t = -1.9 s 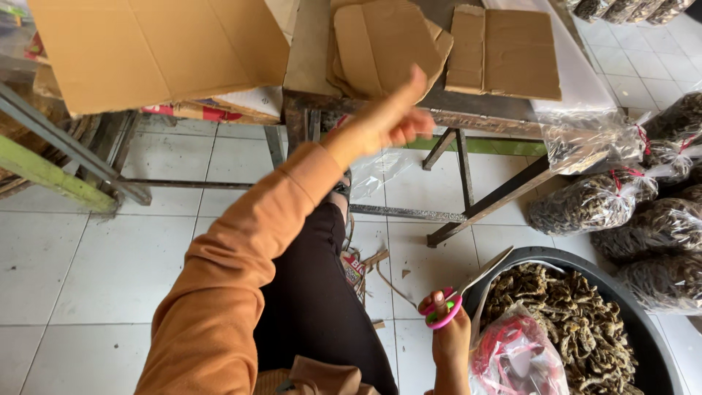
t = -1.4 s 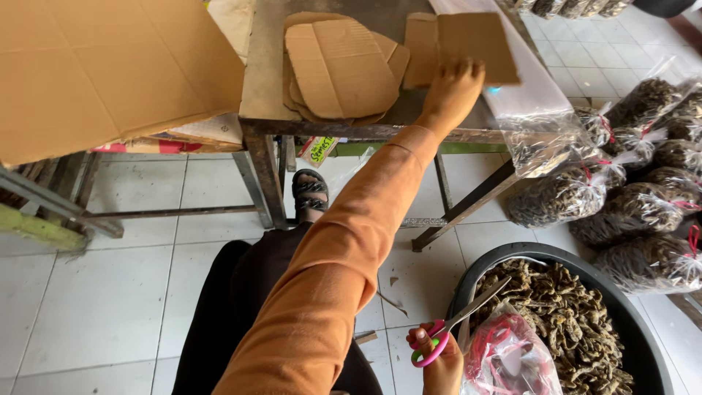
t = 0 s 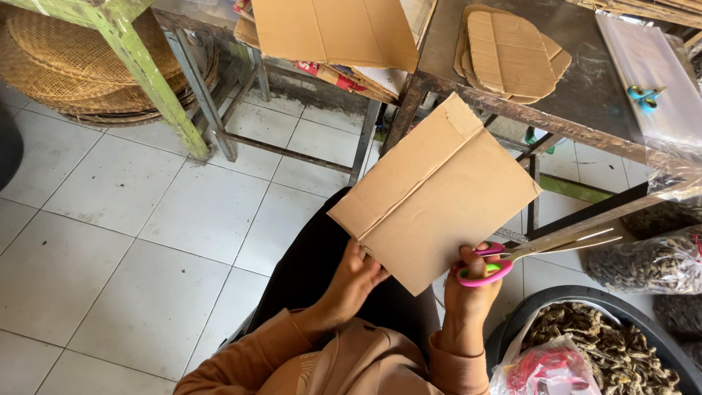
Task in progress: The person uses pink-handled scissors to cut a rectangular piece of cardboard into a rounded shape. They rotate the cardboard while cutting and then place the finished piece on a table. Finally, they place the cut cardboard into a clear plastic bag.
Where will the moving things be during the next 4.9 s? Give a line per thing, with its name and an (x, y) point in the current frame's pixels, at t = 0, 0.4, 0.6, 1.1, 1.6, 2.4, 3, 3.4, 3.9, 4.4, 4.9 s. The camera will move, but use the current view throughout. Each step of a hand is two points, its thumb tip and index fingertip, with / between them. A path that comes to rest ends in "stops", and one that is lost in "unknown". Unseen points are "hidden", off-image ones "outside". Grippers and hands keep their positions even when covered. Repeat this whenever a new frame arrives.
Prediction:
pink-handled scissors: (510, 255) (449, 261) (425, 272) (422, 268) (462, 265) (441, 266) (440, 267) (440, 271) (447, 282) (451, 290) (460, 291)
creased cardboard piece: (435, 193) (383, 132) (385, 120) (391, 137) (402, 146) (404, 147) (396, 151) (403, 155) (430, 168) (430, 181) (425, 189)
left hand: (371, 264)/(370, 235) (376, 213)/(381, 201) (398, 206)/(400, 198) (412, 227)/(412, 216) (341, 187)/(344, 174) (308, 165)/(321, 147) (436, 227)/(435, 222) (442, 234)/(438, 234) (455, 258)/(444, 267) (444, 275)/(440, 271) (440, 286)/(440, 278)
right hand: (467, 249)/(482, 249) (430, 286)/(425, 255) (407, 306)/(402, 270) (410, 302)/(400, 278) (449, 289)/(435, 272) (433, 296)/(418, 282) (430, 300)/(416, 278) (432, 304)/(415, 287) (438, 307)/(423, 279) (446, 311)/(428, 277) (456, 314)/(449, 262)

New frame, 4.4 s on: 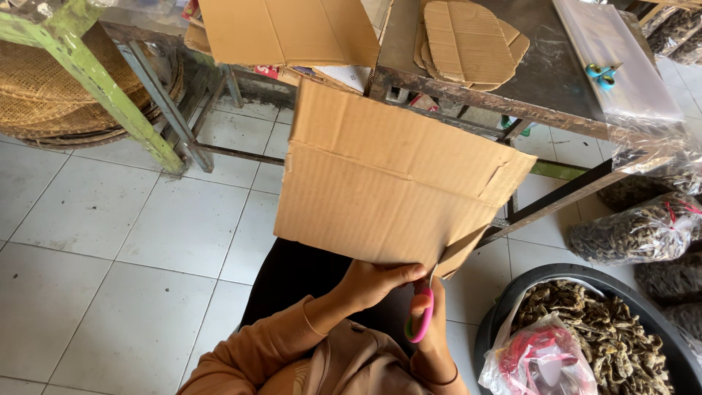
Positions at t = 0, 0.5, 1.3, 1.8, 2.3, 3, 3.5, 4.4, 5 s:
pink-handled scissors: (429, 285) (437, 286) (398, 302) (436, 275) (443, 291) (450, 294) (458, 271) (498, 269) (468, 260)
creased cardboard piece: (395, 179) (391, 188) (346, 144) (377, 166) (388, 199) (390, 208) (395, 172) (464, 191) (412, 192)
left hand: (419, 271)/(416, 268) (416, 283)/(416, 274) (383, 218)/(383, 217) (398, 269)/(395, 261) (411, 297)/(414, 291) (409, 306)/(406, 300) (357, 253)/(358, 224) (384, 244)/(379, 239) (382, 248)/(382, 238)
right hand: (424, 307)/(407, 274) (433, 309)/(426, 258) (399, 348)/(377, 303) (463, 326)/(404, 299) (441, 297)/(415, 261) (453, 307)/(430, 272) (448, 303)/(431, 283) (450, 269)/(464, 251) (448, 285)/(440, 264)

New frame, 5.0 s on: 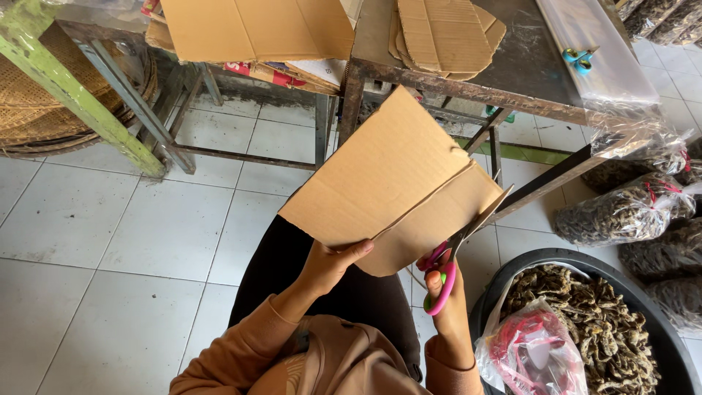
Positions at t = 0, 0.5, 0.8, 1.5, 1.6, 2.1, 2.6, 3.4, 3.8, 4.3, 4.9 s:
pink-handled scissors: (454, 250) (456, 255) (460, 265) (442, 262) (440, 272) (441, 287) (470, 254) (487, 250) (484, 250) (474, 246) (441, 253)
creased cardboard piece: (395, 184) (393, 187) (392, 199) (362, 196) (362, 208) (374, 209) (371, 173) (373, 171) (370, 174) (357, 170) (366, 180)
left hand: (368, 243)/(367, 233) (368, 249)/(367, 242) (362, 251)/(362, 239) (320, 243)/(325, 216) (314, 243)/(321, 211) (315, 236)/(331, 205) (315, 190)/(323, 180) (370, 233)/(377, 217) (383, 247)/(382, 250) (361, 238)/(363, 221) (369, 253)/(372, 245)
right hand: (434, 277)/(426, 255) (443, 279)/(427, 268) (454, 292)/(431, 283) (426, 290)/(415, 274) (435, 309)/(424, 267) (437, 308)/(424, 271) (490, 285)/(427, 267) (447, 241)/(452, 249) (432, 244)/(444, 244) (449, 273)/(441, 236) (433, 285)/(410, 271)

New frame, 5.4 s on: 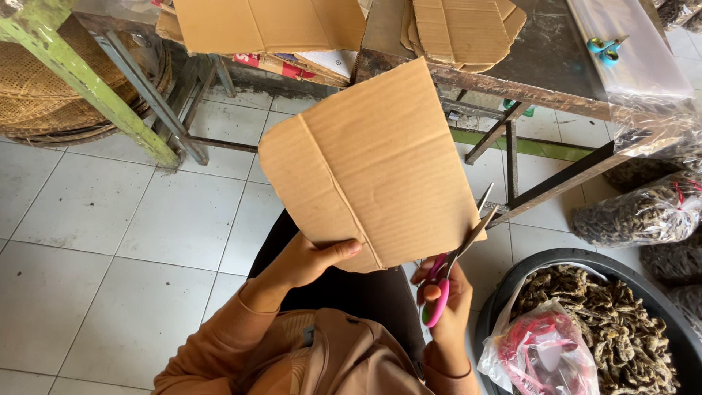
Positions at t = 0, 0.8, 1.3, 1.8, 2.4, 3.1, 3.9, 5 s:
pink-handled scissors: (452, 260) (437, 257) (445, 262) (500, 250) (465, 245) (461, 255) (460, 260) (526, 272)
creased cardboard piece: (370, 170) (391, 157) (401, 173) (410, 206) (403, 182) (405, 192) (398, 196) (442, 201)
left hand: (357, 246)/(358, 231) (349, 211)/(353, 174) (355, 224)/(362, 197) (357, 242)/(376, 220) (392, 253)/(395, 246) (386, 259)/(389, 248) (374, 265)/(376, 240) (382, 225)/(399, 189)
right hand: (433, 293)/(424, 264) (424, 282)/(414, 286) (435, 285)/(419, 287) (452, 256)/(462, 248) (450, 275)/(429, 251) (443, 286)/(428, 271) (451, 283)/(427, 272) (494, 273)/(491, 257)

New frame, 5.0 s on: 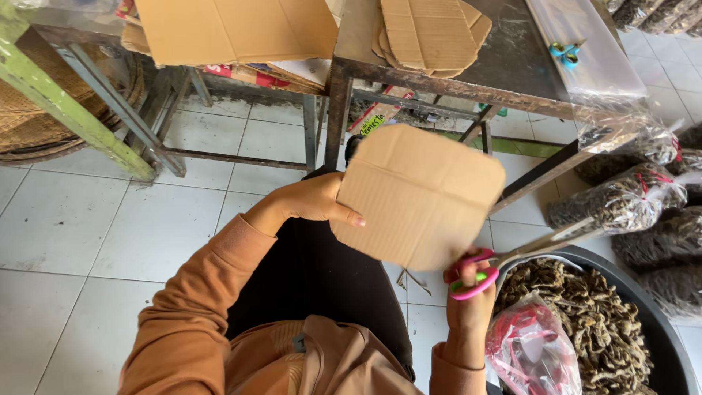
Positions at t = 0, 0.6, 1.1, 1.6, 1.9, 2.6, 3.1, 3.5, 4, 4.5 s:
pink-handled scissors: (500, 261) (469, 251) (445, 254) (448, 264) (446, 259) (443, 266) (436, 279) (433, 289) (442, 285) (445, 277)
creased cardboard piece: (417, 197) (394, 172) (400, 181) (406, 189) (397, 184) (403, 182) (406, 184) (406, 198) (400, 212) (395, 222)
left hand: (359, 225)/(375, 188) (392, 228)/(392, 221) (399, 240)/(390, 253) (393, 253)/(393, 239) (388, 247)/(386, 230) (360, 236)/(370, 204) (346, 235)/(361, 207) (342, 244)/(358, 226) (337, 255)/(352, 228) (335, 265)/(349, 238)
right hand: (470, 264)/(467, 249) (457, 263)/(434, 247) (438, 280)/(414, 272) (439, 274)/(421, 262) (434, 278)/(416, 271) (438, 298)/(412, 272) (427, 301)/(412, 274) (422, 296)/(420, 269) (425, 297)/(423, 275) (437, 292)/(422, 265)

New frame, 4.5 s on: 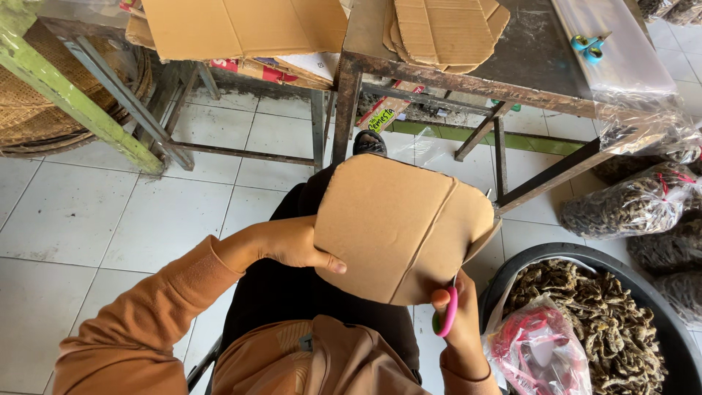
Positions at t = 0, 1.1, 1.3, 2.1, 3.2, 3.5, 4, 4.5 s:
pink-handled scissors: (453, 287) (453, 269) (447, 269) (492, 255) (426, 260) (429, 258) (426, 256) (425, 262)
creased cardboard piece: (401, 229) (383, 240) (370, 239) (376, 234) (376, 165) (367, 167) (367, 168) (363, 175)
left hand: (339, 273)/(354, 244) (326, 275)/(340, 249) (309, 264)/(317, 244) (320, 252)/(335, 225) (368, 216)/(377, 207) (363, 217)/(371, 208) (364, 220)/(375, 211) (370, 225)/(381, 216)
right hand: (445, 304)/(429, 274) (434, 289)/(426, 271) (439, 306)/(431, 268) (450, 269)/(447, 254) (405, 290)/(404, 271) (405, 285)/(409, 274) (395, 288)/(411, 273) (404, 279)/(406, 285)

